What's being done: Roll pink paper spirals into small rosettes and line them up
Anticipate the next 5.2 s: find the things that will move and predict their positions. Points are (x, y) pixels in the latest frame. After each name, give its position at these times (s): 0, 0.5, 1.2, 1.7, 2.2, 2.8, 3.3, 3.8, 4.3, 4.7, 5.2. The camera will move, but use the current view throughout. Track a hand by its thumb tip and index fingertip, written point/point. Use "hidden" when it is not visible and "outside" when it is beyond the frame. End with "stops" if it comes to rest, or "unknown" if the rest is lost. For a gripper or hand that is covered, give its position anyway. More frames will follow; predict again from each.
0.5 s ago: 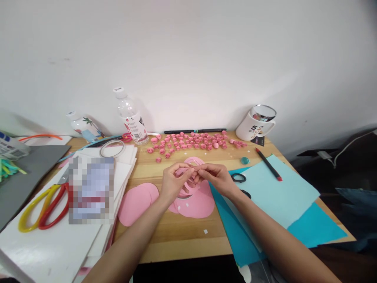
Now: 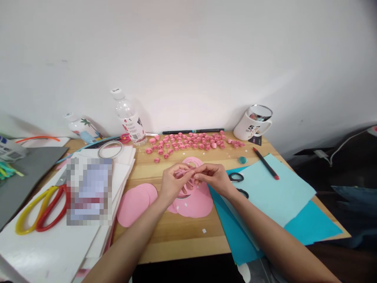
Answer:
pink paper spiral: (188, 183) (189, 183) (188, 182) (187, 182) (188, 181) (190, 179) (191, 177) (190, 177) (192, 175) stops
right hand: (195, 177)/(194, 174) (196, 172)/(191, 170) (196, 172)/(194, 172) (197, 172)/(196, 164) (197, 171)/(196, 164) (199, 169)/(200, 163) (198, 171)/(200, 167) (198, 170)/(200, 170) (201, 168)/(204, 164) (202, 167)/(206, 165) (201, 166)/(200, 163)

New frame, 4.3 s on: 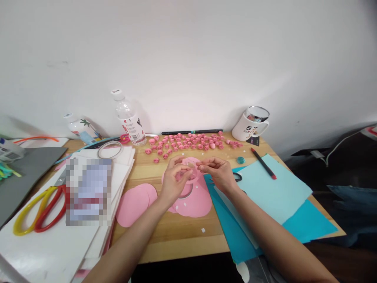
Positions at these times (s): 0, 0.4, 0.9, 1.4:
left hand: (192, 171)/(192, 172) (191, 169)/(194, 173) (188, 169)/(191, 173) (189, 170)/(191, 163)

